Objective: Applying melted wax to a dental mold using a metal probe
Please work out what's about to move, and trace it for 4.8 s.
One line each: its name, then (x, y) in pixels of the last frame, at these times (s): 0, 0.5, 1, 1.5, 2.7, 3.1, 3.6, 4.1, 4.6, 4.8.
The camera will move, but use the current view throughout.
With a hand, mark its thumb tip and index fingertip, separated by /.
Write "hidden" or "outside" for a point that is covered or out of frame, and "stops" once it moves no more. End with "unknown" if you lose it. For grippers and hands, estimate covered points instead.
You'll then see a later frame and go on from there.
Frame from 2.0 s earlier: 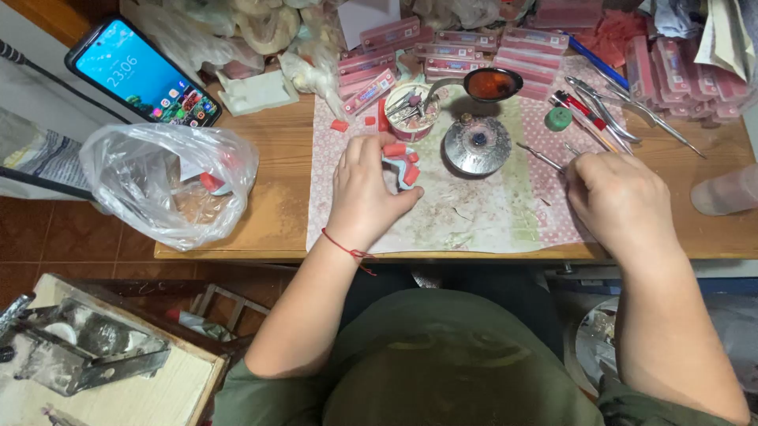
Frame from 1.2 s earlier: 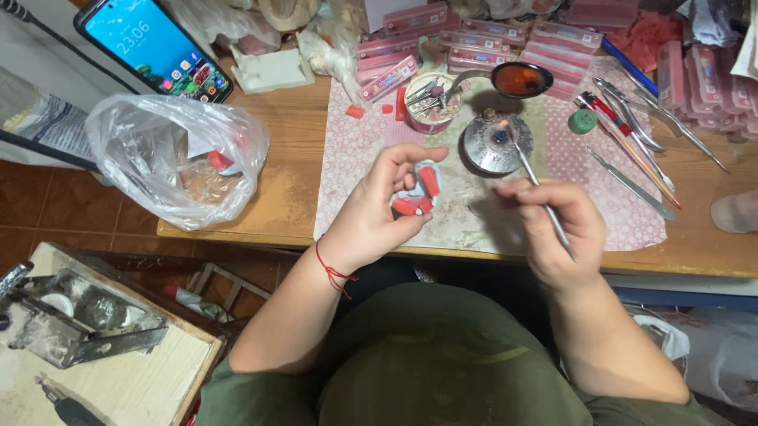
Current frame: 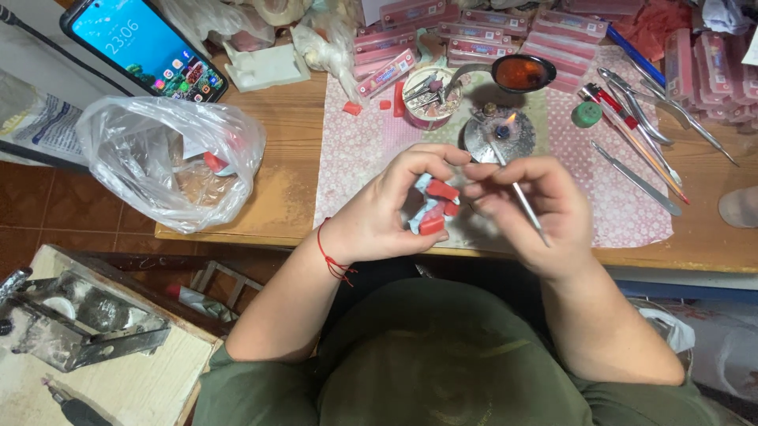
blue dental mold with red wax: (434, 205) (433, 162) (460, 140) (444, 125) (443, 124) (443, 128) (447, 133) stops
metal wax probe: (516, 189) (579, 148) (574, 147) stops
small red wax block: (431, 225) (438, 182) (463, 153) (453, 141) (445, 148) (448, 151) (454, 149) stops
left hand: (451, 236)/(451, 171) (443, 190)/(444, 135) (463, 150)/(472, 105) (456, 153)/(449, 90) (439, 154)/(452, 89) (453, 162)/(452, 95) (444, 149)/(452, 99) stops
right hand: (479, 207)/(500, 179) (586, 136)/(562, 132) (581, 143)/(565, 135) (586, 146)/(566, 138) (587, 146)/(567, 138) (586, 146)/(566, 138) (588, 145)/(563, 137) stops

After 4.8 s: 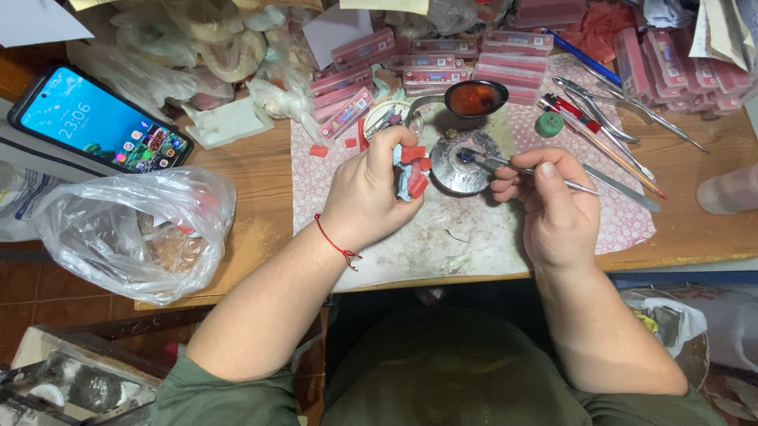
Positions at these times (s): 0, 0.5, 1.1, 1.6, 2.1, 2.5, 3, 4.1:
metal wax probe: (533, 173) (533, 173) (533, 172) (534, 170) (536, 170) (535, 170) (535, 170) (504, 206)
left hand: (411, 187)/(408, 140) (411, 186)/(408, 140) (410, 188)/(409, 143) (408, 188)/(409, 143) (409, 187)/(410, 142) (409, 186)/(410, 143) (410, 183)/(411, 143) (420, 190)/(423, 154)
right hand: (543, 166)/(518, 160) (545, 167)/(519, 160) (545, 166)/(520, 160) (548, 165)/(523, 158) (548, 166)/(525, 158) (548, 165)/(524, 158) (549, 165)/(525, 158) (508, 212)/(482, 202)

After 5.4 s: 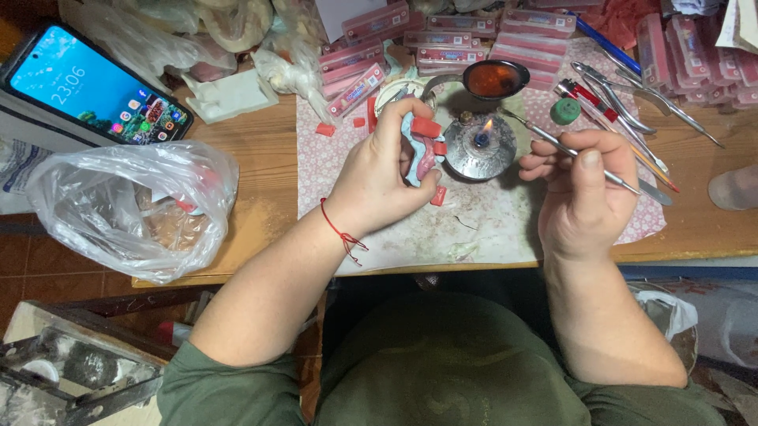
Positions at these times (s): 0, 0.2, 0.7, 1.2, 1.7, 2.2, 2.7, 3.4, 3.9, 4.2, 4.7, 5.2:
blue dental mold with red wax: (420, 148) (416, 140) (417, 149) (419, 154) (420, 158) (421, 151) (426, 152) (427, 153) (429, 156) (432, 159) stops
metal wax probe: (571, 151) (568, 155) (551, 158) (552, 158) (553, 157) (554, 157) (554, 159) (555, 158) (554, 159) (530, 184) (520, 184) (511, 188)
left hand: (430, 178)/(426, 120) (425, 175)/(430, 108) (431, 189)/(423, 114) (441, 188)/(441, 115) (445, 195)/(440, 131) (439, 176)/(434, 133) (418, 171)/(427, 119) (418, 169)/(427, 130) (420, 172)/(427, 135) (422, 177)/(431, 140) stops
right hand: (587, 153)/(571, 141) (586, 155)/(569, 145) (563, 150)/(545, 146) (563, 152)/(544, 147) (566, 151)/(547, 146) (566, 151)/(547, 144) (566, 152)/(548, 144) (567, 153)/(547, 146) (567, 154)/(547, 146) (539, 189)/(513, 177) (524, 189)/(502, 177) (513, 197)/(491, 184)

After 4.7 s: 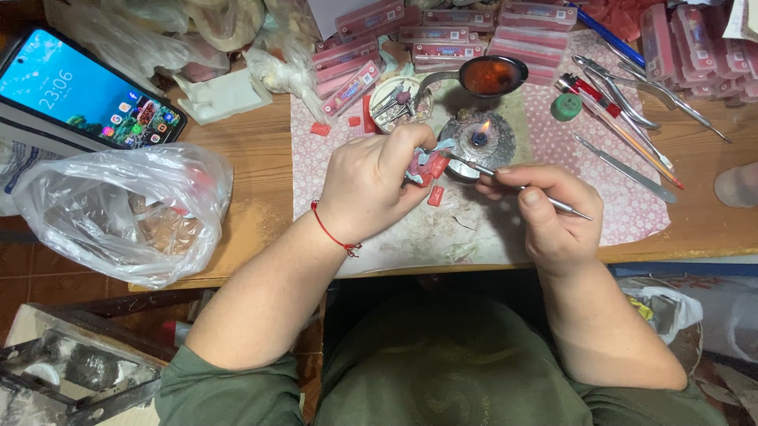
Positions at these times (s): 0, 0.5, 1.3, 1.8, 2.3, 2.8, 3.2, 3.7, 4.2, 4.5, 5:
blue dental mold with red wax: (428, 163) (428, 164) (428, 165) (428, 165) (428, 165) (428, 169) (432, 180) (438, 191) (435, 188) (435, 187) (434, 182)
metal wax probe: (518, 186) (508, 190) (513, 190) (507, 198) (510, 197) (513, 187) (528, 187) (525, 191) (533, 194) (531, 195) (512, 215)
left hand: (419, 183)/(428, 143) (421, 181)/(428, 143) (422, 183)/(429, 143) (423, 184)/(429, 142) (421, 184)/(429, 143) (420, 186)/(430, 144) (421, 195)/(437, 156) (427, 199)/(443, 170) (423, 190)/(438, 167) (423, 194)/(438, 164) (425, 193)/(440, 159)
right hand: (522, 191)/(499, 178) (509, 200)/(487, 186) (515, 199)/(492, 185) (510, 206)/(489, 194) (513, 204)/(493, 192) (517, 198)/(494, 184) (539, 190)/(512, 182) (532, 188)/(511, 184) (546, 191)/(525, 187) (543, 191)/(522, 188) (518, 222)/(498, 212)

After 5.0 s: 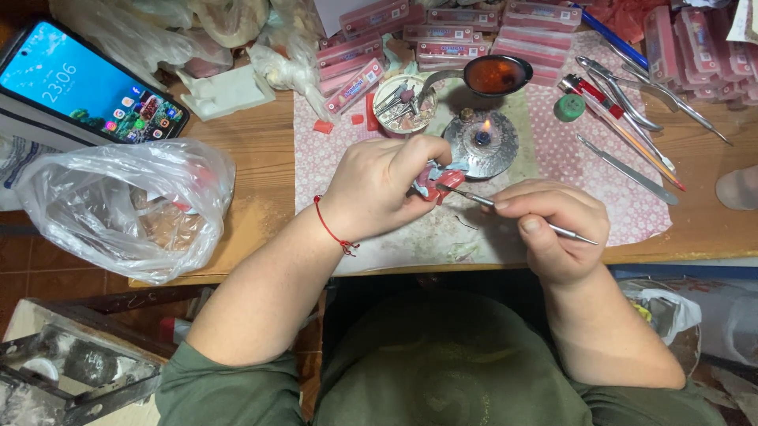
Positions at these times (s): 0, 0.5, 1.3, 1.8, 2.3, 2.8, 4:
right hand: (522, 221)/(502, 211) (521, 231)/(497, 218) (519, 228)/(501, 211) (524, 223)/(503, 208) (530, 220)/(510, 205) (509, 232)/(492, 215) (522, 232)/(505, 212)

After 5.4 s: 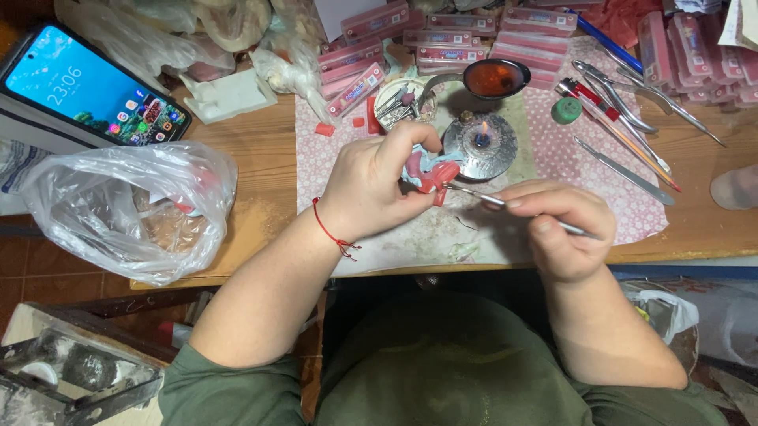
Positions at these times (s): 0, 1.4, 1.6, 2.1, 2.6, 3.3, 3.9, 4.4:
blue dental mold with red wax: (430, 170) (428, 168) (429, 167) (429, 168) (430, 168) (427, 154) (431, 167) (417, 149)
metal wax probe: (521, 211) (563, 192) (503, 224) (518, 218) (518, 210) (589, 136) (549, 158) (550, 156)
left hand: (429, 191)/(437, 144) (439, 185)/(427, 144) (425, 186)/(436, 142) (425, 186)/(436, 144) (426, 186)/(434, 143) (439, 187)/(424, 135) (446, 198)/(448, 108) (446, 194)/(438, 109)
right hand: (541, 221)/(512, 209) (569, 197)/(556, 182) (503, 235)/(491, 219) (509, 224)/(497, 206) (516, 220)/(505, 206) (583, 138)/(579, 125) (545, 159)/(537, 144) (555, 155)/(539, 142)

